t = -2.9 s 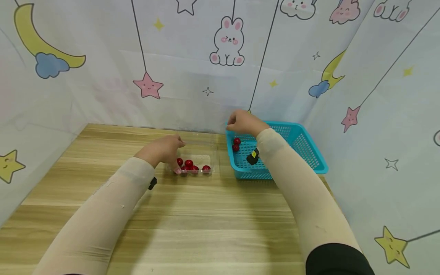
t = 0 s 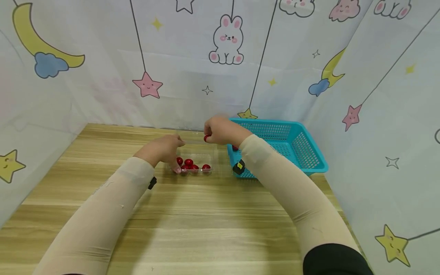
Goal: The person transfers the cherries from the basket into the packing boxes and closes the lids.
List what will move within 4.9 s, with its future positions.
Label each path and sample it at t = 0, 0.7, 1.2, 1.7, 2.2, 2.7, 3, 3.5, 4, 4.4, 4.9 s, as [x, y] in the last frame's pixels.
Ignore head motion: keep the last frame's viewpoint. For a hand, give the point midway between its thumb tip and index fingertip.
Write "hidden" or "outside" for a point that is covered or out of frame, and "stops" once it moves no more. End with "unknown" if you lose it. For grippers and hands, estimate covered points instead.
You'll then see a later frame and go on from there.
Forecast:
red cherry: [206, 138] [193, 160] [192, 161] stops
red cherry: [235, 148] [235, 148] [235, 148] [235, 148] [235, 148] [236, 147] [236, 147] [239, 142] [231, 130] [205, 141] [194, 154]
right hand: [203, 139] [191, 161] [188, 159] [205, 140] [232, 135] [228, 147] [230, 148] [234, 141] [228, 130] [200, 143] [191, 154]

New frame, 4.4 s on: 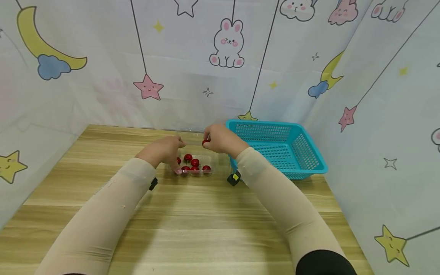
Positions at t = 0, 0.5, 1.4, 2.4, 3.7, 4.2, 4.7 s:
red cherry: [206, 142] [194, 155] hidden [204, 162] stops
left hand: [182, 157] [182, 157] [181, 157] [168, 145] [167, 134] [162, 125] [164, 144]
right hand: [201, 144] [192, 155] [192, 152] [210, 143] stops

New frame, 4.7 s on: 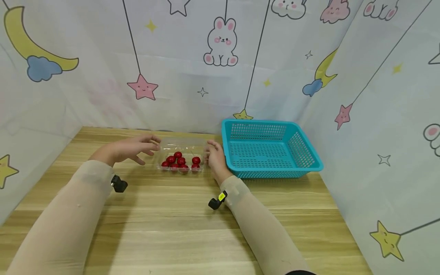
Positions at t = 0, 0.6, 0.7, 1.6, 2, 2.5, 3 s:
left hand: [159, 144] [159, 149] [159, 149] [160, 150] [160, 150] [160, 150] [156, 136]
right hand: [204, 143] [202, 147] [203, 148] [201, 151] [201, 151] [202, 151] [198, 149]

